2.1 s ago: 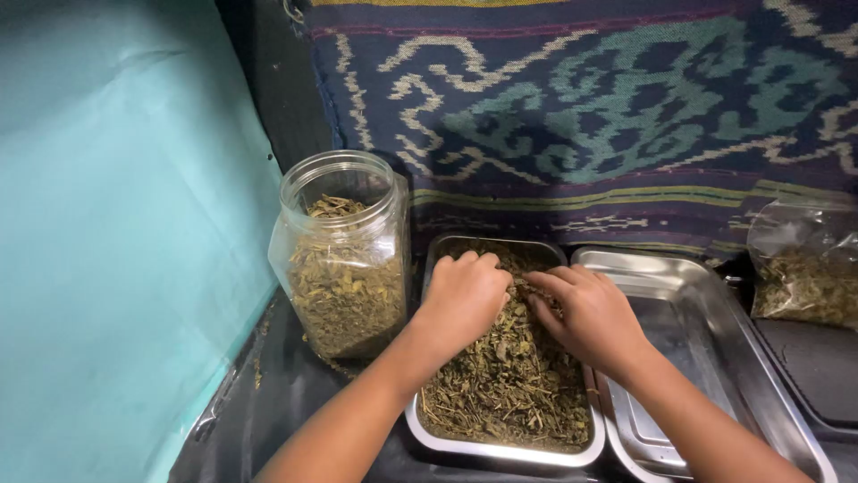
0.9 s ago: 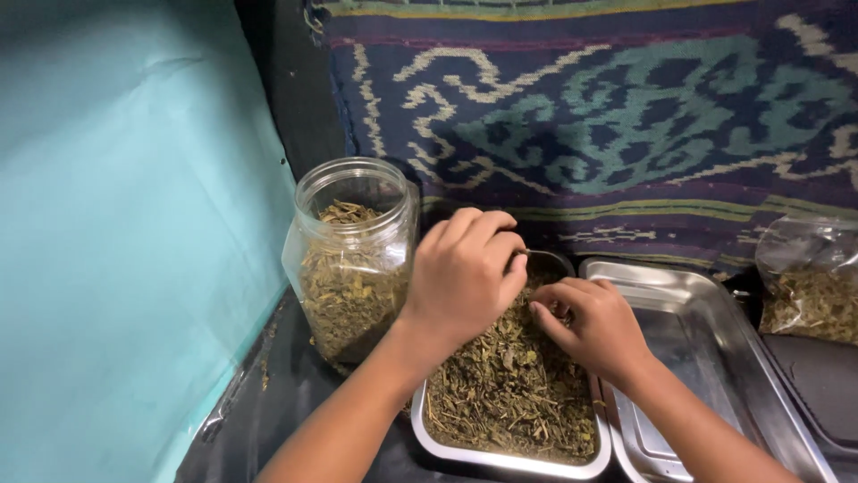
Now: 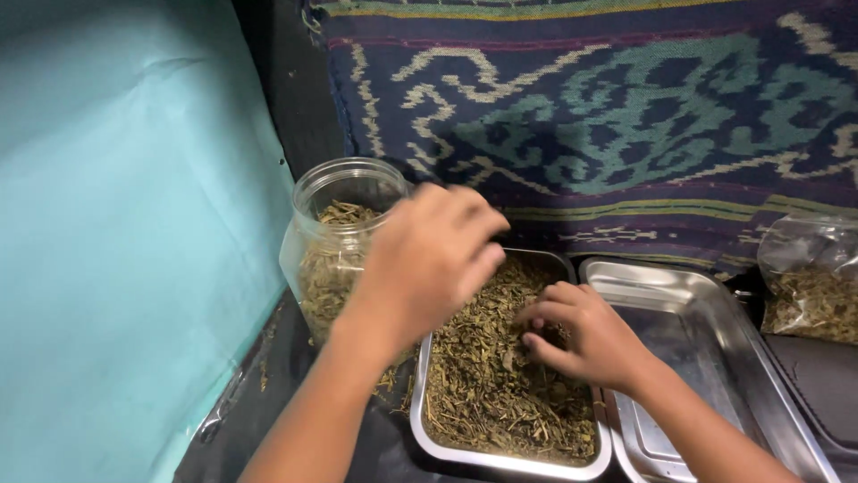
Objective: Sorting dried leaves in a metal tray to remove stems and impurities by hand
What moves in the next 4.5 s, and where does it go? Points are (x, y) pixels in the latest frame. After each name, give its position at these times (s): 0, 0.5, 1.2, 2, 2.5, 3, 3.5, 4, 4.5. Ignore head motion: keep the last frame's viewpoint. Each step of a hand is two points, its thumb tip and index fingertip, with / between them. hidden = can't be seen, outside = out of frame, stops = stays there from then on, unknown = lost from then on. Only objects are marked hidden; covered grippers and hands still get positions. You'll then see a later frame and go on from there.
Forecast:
left hand: (501, 242)/(501, 219) (479, 324)/(475, 333) (511, 355)/(504, 357) (475, 235)/(477, 233) (358, 177)/(350, 137) (524, 304)/(514, 297) (481, 322)/(488, 338) (487, 320)/(488, 338) (524, 314)/(517, 320)
right hand: (524, 338)/(515, 325) (537, 362)/(526, 349) (531, 347)/(553, 342) (531, 343)/(524, 339) (528, 343)/(522, 339) (558, 332)/(559, 319) (546, 358)/(552, 339) (551, 337)/(548, 336) (535, 317)/(546, 314)

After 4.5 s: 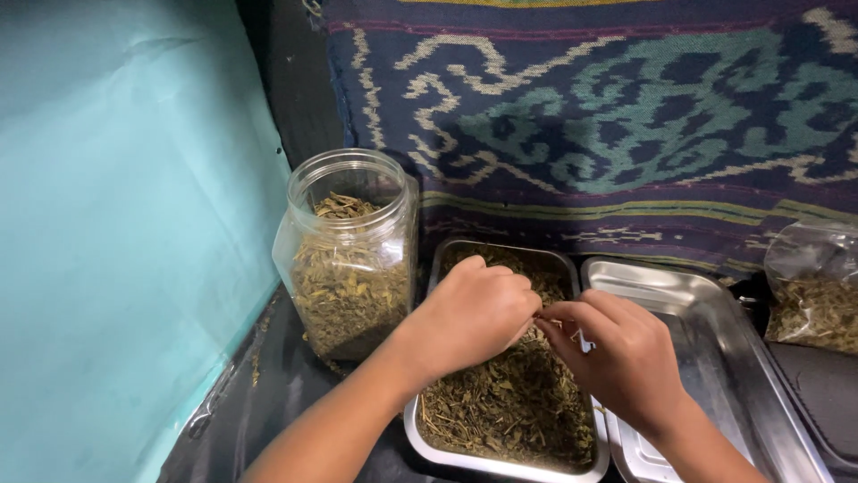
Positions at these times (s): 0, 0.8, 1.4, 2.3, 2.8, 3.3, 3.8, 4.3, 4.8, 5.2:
dried leaf piece: hidden hidden hidden hidden hidden (523, 333) (533, 320) (468, 205) hidden hidden
left hand: (525, 316)/(517, 321) (540, 307)/(523, 308) (514, 264)/(513, 275) (480, 250)/(486, 214) (499, 319)/(488, 307) (508, 332)/(491, 326) (530, 324)/(509, 319) (461, 207)/(448, 219) (402, 172)/(385, 165) (520, 265)/(499, 248)
right hand: (537, 320)/(548, 317) (549, 310)/(552, 306) (545, 315)/(550, 306) (530, 354)/(539, 337) (530, 358)/(512, 340) (534, 334)/(534, 328) (538, 329)/(542, 319) (532, 326)/(540, 321) (541, 366)/(567, 378) (551, 383)/(542, 376)

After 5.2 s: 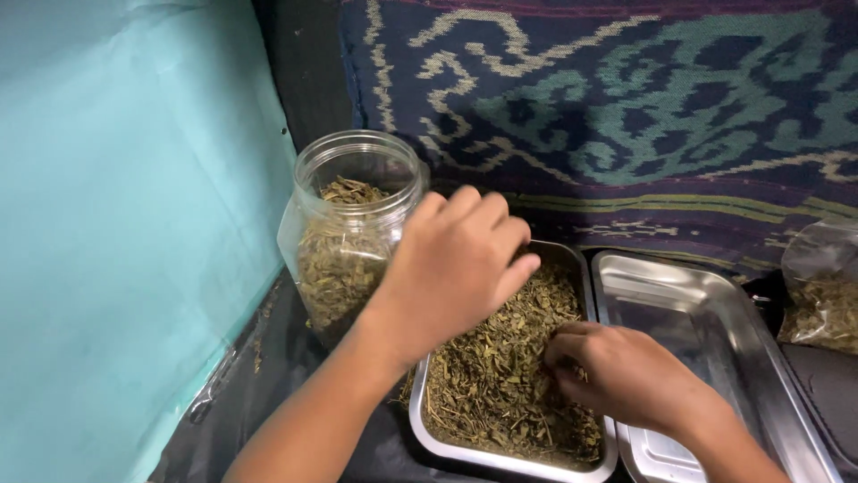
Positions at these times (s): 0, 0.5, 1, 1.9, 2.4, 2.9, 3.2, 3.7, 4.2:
thin dried stem: hidden hidden hidden hidden (575, 324) (577, 347) (609, 331) (662, 303) (640, 341)
left hand: (537, 259)/(515, 240) (480, 303)/(484, 324) (480, 308)/(486, 326) (472, 311)/(481, 336) (478, 315)/(486, 334) (474, 311)/(481, 338) (471, 310)/(479, 339) (469, 312)/(478, 340) (480, 311)/(485, 334)
right hand: (560, 379)/(551, 371) (552, 373)/(555, 355) (554, 364)/(563, 368) (572, 368)/(584, 369) (567, 361)/(560, 361) (584, 348)/(578, 349) (630, 333)/(651, 355) (691, 314)/(703, 338) (670, 308)/(675, 285)

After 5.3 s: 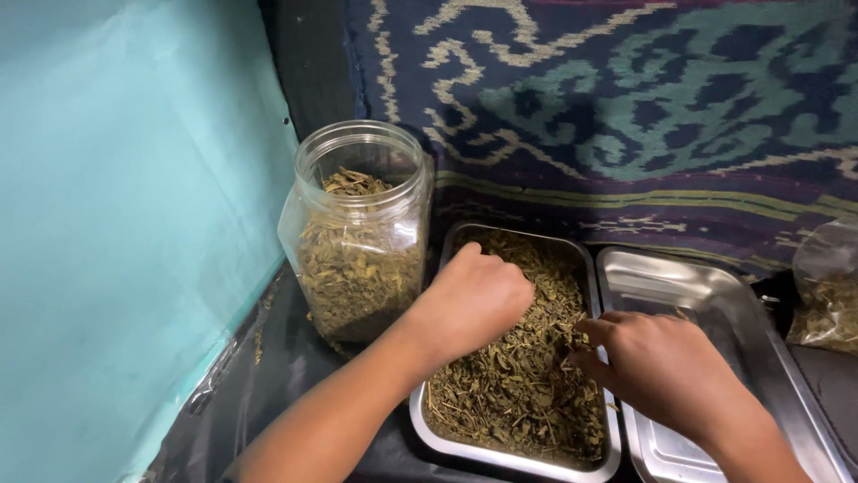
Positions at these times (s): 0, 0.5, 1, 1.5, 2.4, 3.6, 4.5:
left hand: (494, 299)/(496, 319) (495, 306)/(498, 330) (513, 295)/(504, 329) (456, 147)/(451, 147) (404, 149)/(385, 141) (521, 330)/(516, 349) (532, 263)/(534, 258)
right hand: (576, 360)/(586, 343) (572, 366)/(587, 359) (572, 366)/(595, 362) (571, 367)/(584, 353) (571, 368)/(569, 331) (560, 375)/(564, 370) (570, 365)/(582, 365)

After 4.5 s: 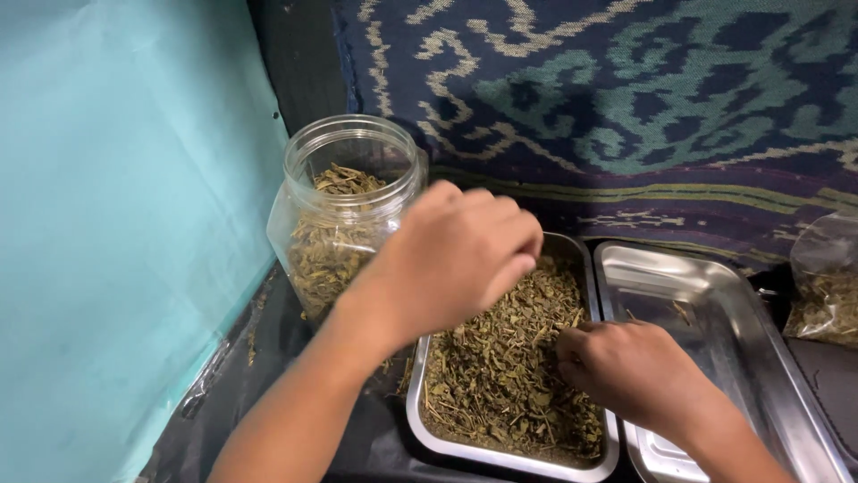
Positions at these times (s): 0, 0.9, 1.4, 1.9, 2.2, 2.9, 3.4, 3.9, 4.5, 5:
dried leaf sprig: hidden hidden hidden hidden hidden hidden (504, 202) (400, 163) hidden hidden
left hand: (529, 261)/(531, 256) (464, 152)/(446, 143) (483, 288)/(489, 278) (473, 281)/(477, 288) (508, 256)/(495, 278) (530, 217)/(531, 212) (504, 189)/(480, 195) (373, 150)/(372, 160) (516, 195)/(506, 179) (510, 312)/(500, 308)
right hand: (567, 362)/(579, 362) (566, 359)/(574, 362) (561, 366)/(568, 359) (562, 366)/(556, 344) (557, 369)/(552, 341) (555, 369)/(551, 338) (555, 371)/(553, 338) (556, 368)/(553, 339) (562, 366)/(559, 355) (568, 357)/(579, 354)

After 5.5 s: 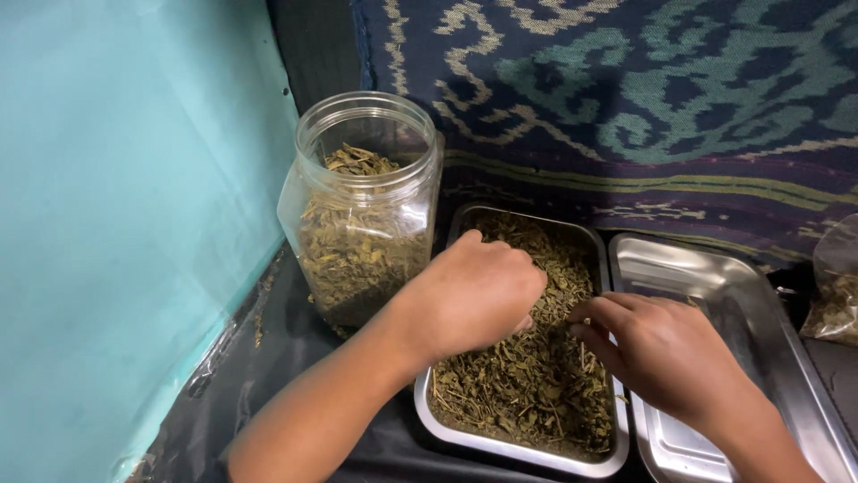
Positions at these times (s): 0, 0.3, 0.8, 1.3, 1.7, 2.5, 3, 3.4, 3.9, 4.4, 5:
dried leaf piece: hidden hidden (577, 303) (585, 256) (537, 167) hidden hidden hidden hidden hidden hidden
left hand: (525, 315)/(509, 307) (530, 324)/(508, 311) (556, 284)/(549, 300) (574, 258)/(564, 256) (527, 172)/(520, 161) (419, 115)/(402, 113) (532, 196)/(510, 165) (555, 289)/(540, 256) (552, 311)/(528, 285) (546, 312)/(521, 287) (544, 315)/(517, 291)
right hand: (578, 332)/(576, 324) (580, 328)/(591, 316) (593, 315)/(593, 303) (600, 344)/(599, 330) (592, 356)/(600, 363) (606, 355)/(581, 347) (671, 320)/(700, 346) (610, 355)/(587, 338) (604, 357)/(615, 362) (591, 334)/(584, 319) (652, 324)/(641, 310)

